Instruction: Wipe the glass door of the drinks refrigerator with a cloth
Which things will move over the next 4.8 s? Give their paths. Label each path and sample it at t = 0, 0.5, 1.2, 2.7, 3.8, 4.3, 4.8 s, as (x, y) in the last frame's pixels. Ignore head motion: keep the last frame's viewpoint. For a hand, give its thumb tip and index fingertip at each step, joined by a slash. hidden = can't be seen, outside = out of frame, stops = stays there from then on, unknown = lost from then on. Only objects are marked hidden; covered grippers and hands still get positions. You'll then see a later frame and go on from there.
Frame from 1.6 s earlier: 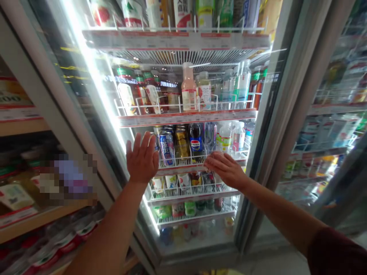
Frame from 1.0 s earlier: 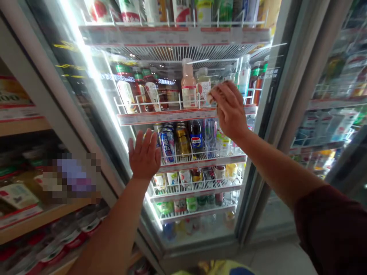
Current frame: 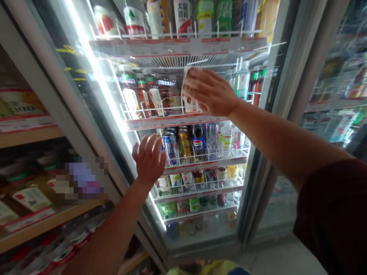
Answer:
small pale cleaning cloth: (190, 86) (189, 86) (178, 90) (183, 87) (192, 96) (192, 101) (183, 104)
left hand: (164, 153)/(162, 138) (153, 115)/(143, 94) (152, 116)/(143, 94) (154, 121)/(143, 94) (156, 119)/(141, 93) (152, 121)/(141, 94) (155, 119)/(142, 94)
right hand: (199, 91)/(191, 84) (197, 96)/(185, 86) (183, 102)/(173, 99) (183, 97)/(173, 84) (192, 113)/(179, 101) (195, 115)/(182, 105) (186, 115)/(172, 105)

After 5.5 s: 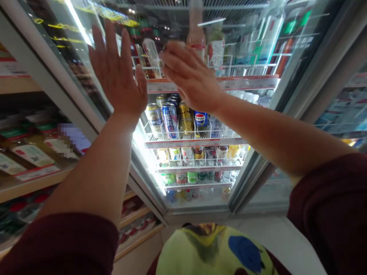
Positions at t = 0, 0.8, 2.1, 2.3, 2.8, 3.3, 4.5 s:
small pale cleaning cloth: (170, 60) (172, 44) (194, 79) (217, 48) (249, 48) (244, 80) (195, 77)
right hand: (174, 75)/(155, 67) (173, 68)/(155, 61) (201, 88)/(184, 80) (215, 71)/(201, 58) (240, 75)/(228, 57) (246, 87)/(236, 75) (203, 85)/(183, 69)

